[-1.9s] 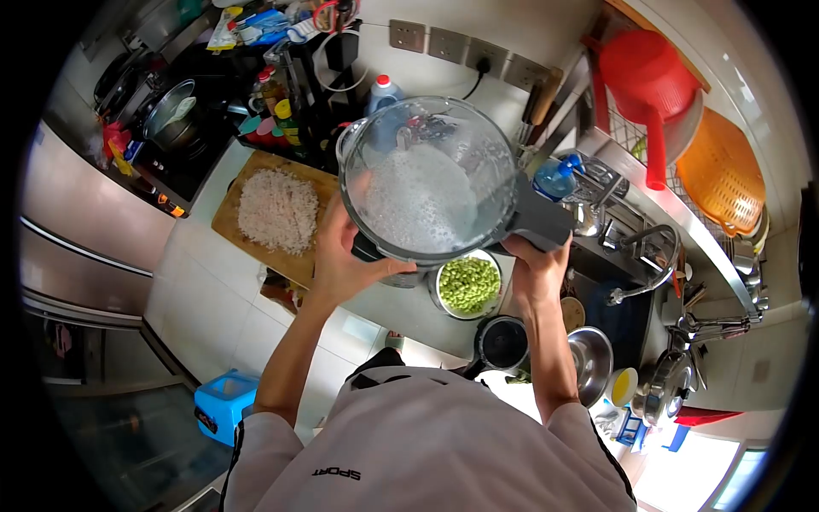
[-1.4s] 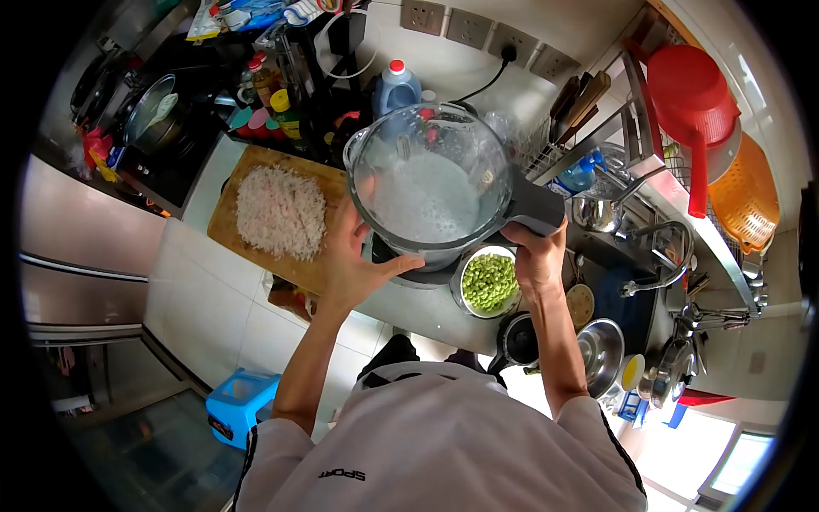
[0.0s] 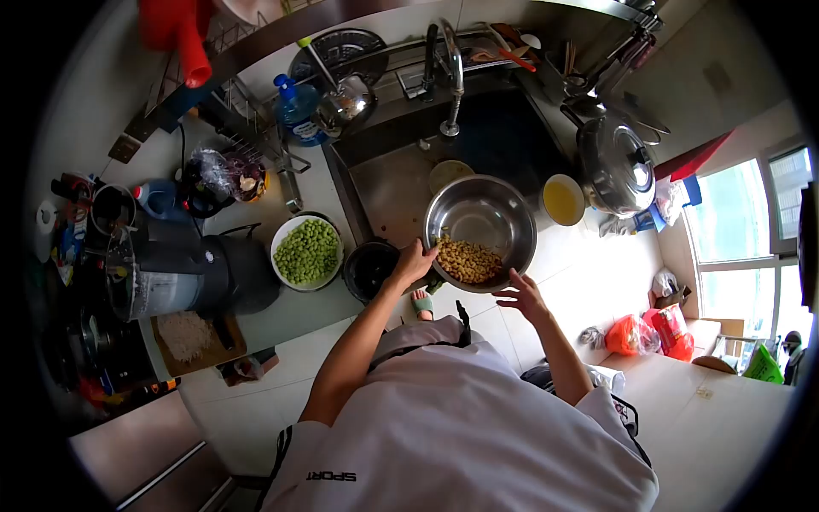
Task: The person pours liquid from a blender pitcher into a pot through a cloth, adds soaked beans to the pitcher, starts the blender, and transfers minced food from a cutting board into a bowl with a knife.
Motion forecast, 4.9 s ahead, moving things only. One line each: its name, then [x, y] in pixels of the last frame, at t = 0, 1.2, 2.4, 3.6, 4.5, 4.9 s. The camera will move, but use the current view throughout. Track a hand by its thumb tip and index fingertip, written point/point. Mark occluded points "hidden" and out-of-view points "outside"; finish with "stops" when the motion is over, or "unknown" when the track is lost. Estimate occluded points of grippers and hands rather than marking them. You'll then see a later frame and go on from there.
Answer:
large stainless steel bowl: [480, 233] [58, 229] [76, 233] [73, 239] [72, 232] [75, 228]
soaked yellow soybeans: [468, 261] [84, 256] [99, 259] [91, 288] [113, 260] [84, 303]
left hand: [437, 250]/[426, 243] [83, 306]/[83, 289] [82, 293]/[81, 284] [77, 299]/[80, 290] [78, 292]/[79, 284] [79, 289]/[81, 279]
right hand: [515, 269]/[506, 272] [107, 223]/[108, 205] [112, 212]/[106, 196] [92, 270]/[86, 270] [104, 240]/[104, 239] [91, 295]/[87, 291]

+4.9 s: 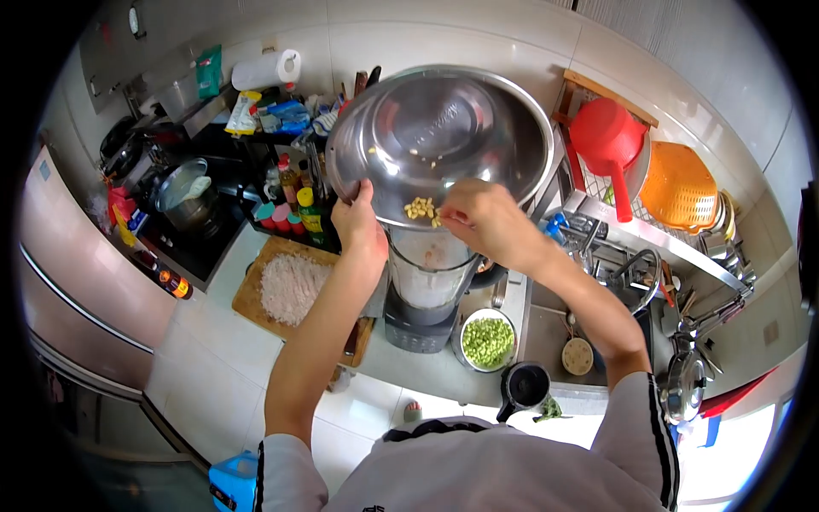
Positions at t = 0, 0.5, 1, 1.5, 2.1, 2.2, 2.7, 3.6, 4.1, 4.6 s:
large stainless steel bowl: [439, 148] [439, 147] [440, 146] [439, 142] [439, 142] [439, 142] [439, 145] [440, 150] [496, 127] [636, 307]
soaked yellow soybeans: [422, 210] [430, 212] [426, 216] [431, 216] [430, 218] [428, 216] [430, 219] [441, 221] hidden hidden
left hand: [364, 177]/[363, 172] [365, 177]/[362, 172] [365, 175]/[365, 174] [366, 177]/[367, 175] [366, 176]/[365, 174] [367, 178]/[366, 175] [366, 178]/[365, 176] [362, 179]/[361, 174] [407, 155]/[405, 149] [586, 305]/[578, 285]
right hand: [455, 222]/[458, 215] [451, 210]/[447, 207] [429, 201]/[425, 201] [433, 191]/[430, 185] [428, 196]/[430, 193] [458, 215]/[460, 210] [432, 180]/[421, 165] [452, 220]/[437, 214] [546, 224]/[539, 203] [627, 356]/[630, 340]

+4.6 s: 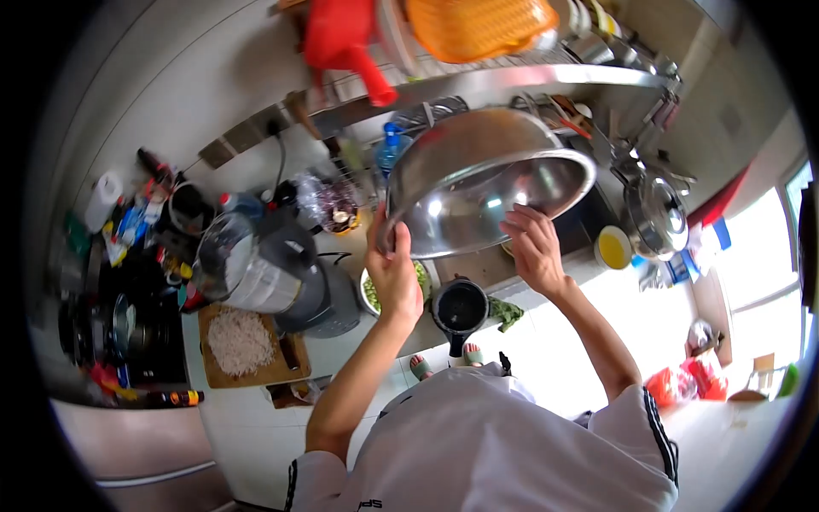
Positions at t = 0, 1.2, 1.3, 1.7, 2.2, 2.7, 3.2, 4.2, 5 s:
large stainless steel bowl: [484, 183] [465, 196] [462, 195] [463, 196] [462, 196] [461, 196] [460, 192] [456, 195] [469, 196]
left hand: [401, 225]/[386, 204] [440, 244]/[425, 235] [439, 244]/[423, 235] [439, 243]/[425, 233] [437, 244]/[425, 236] [434, 245]/[422, 234] [436, 239]/[420, 236] [427, 244]/[412, 230] [428, 237]/[411, 217]
right hand: [519, 241]/[507, 224] [477, 211]/[470, 194] [473, 218]/[463, 202] [465, 222]/[454, 208] [467, 221]/[456, 203] [470, 222]/[460, 203] [468, 238]/[453, 214] [470, 237]/[462, 213] [493, 237]/[490, 217]

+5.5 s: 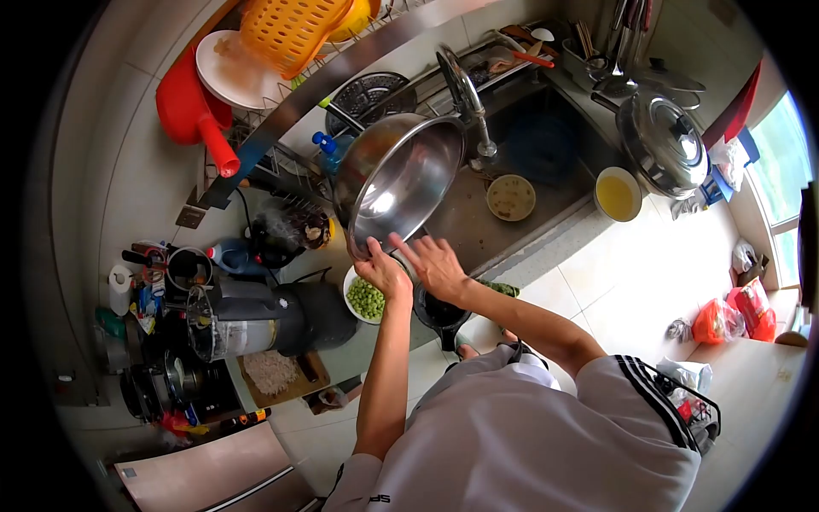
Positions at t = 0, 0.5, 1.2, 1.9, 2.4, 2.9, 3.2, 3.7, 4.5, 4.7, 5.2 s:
large stainless steel bowl: [399, 184] [389, 186] [377, 185] [412, 218] [546, 254] [514, 227] [504, 214] [505, 191] [512, 192] [517, 192] [509, 162]
chrome gooseneck faucet: [466, 92] [466, 92] [466, 92] [466, 92] [466, 92] [466, 92] [466, 92] [485, 94] stops
left hand: [372, 243]/[357, 233] [360, 241]/[362, 238] [358, 245]/[355, 242] [396, 269]/[387, 265] [514, 285]/[512, 279] [502, 270]/[504, 268] [492, 253]/[493, 253] [492, 233]/[499, 236] [498, 228]/[507, 232] [498, 227]/[501, 230] [489, 192]/[488, 190]
right hand: [421, 261]/[397, 232] [425, 253]/[400, 227] [420, 271]/[425, 232] [505, 171]/[503, 176] [546, 158]/[535, 147] [529, 142]/[523, 138] [521, 124]/[512, 126] [437, 102]/[438, 108] [493, 162]/[480, 146] [489, 165]/[472, 145] [490, 174]/[476, 159]

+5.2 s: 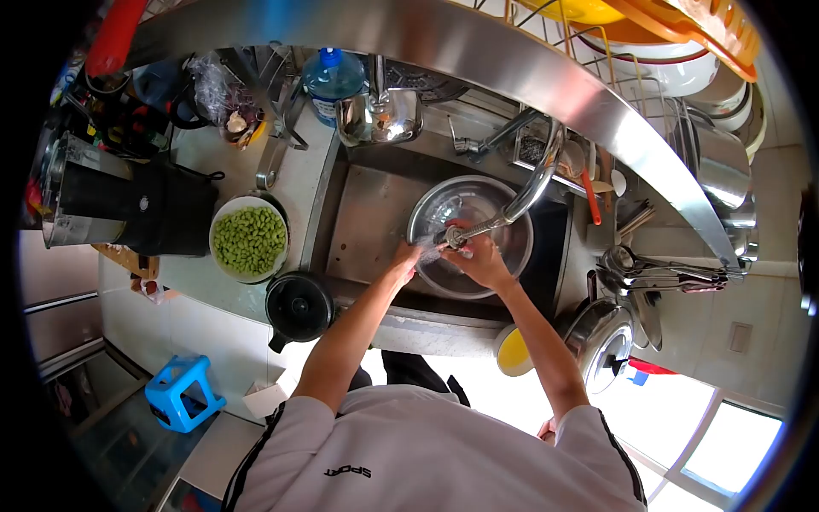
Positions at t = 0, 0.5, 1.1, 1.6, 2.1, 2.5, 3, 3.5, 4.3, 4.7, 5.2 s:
large stainless steel bowl: [470, 237] [430, 222] [468, 252] [444, 242] [434, 253] [419, 237] [401, 239] [410, 234] [462, 239] [482, 248] [487, 273]
left hand: [428, 243]/[427, 238] [394, 253]/[377, 223] [421, 267]/[422, 260] [405, 267]/[401, 244] [397, 287]/[398, 282] [392, 281]/[391, 272] [373, 273]/[365, 254] [385, 264]/[377, 249] [342, 244]/[342, 242] [381, 244]/[382, 241] [349, 259]/[361, 246]
right hand: [446, 253]/[450, 225] [484, 238]/[489, 212] [442, 254]/[446, 226] [483, 223]/[480, 190] [468, 144]/[461, 130] [486, 239]/[474, 235] [444, 255]/[447, 246] [450, 247]/[452, 240] [508, 259]/[508, 244] [525, 260]/[529, 229] [516, 267]/[515, 236]

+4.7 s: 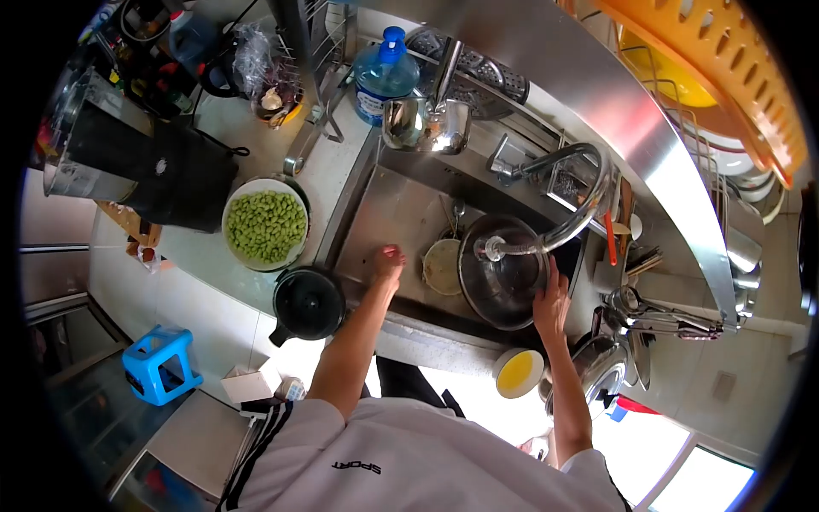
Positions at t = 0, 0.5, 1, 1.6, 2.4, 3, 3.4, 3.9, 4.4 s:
large stainless steel bowl: [503, 271] [506, 297] [496, 310] [477, 287] [538, 396] [595, 399] [554, 265] [537, 293] [449, 258]
left hand: [397, 250]/[398, 248] [383, 266]/[398, 255] [386, 261]/[392, 253] unknown
right hand: [542, 289]/[552, 260] [535, 295]/[540, 265] [538, 319]/[552, 294] [537, 298]/[545, 294] [570, 429]/[594, 415] [620, 419]/[675, 432] [499, 350]/[529, 332] [438, 318]/[481, 289] [491, 324]/[511, 306]

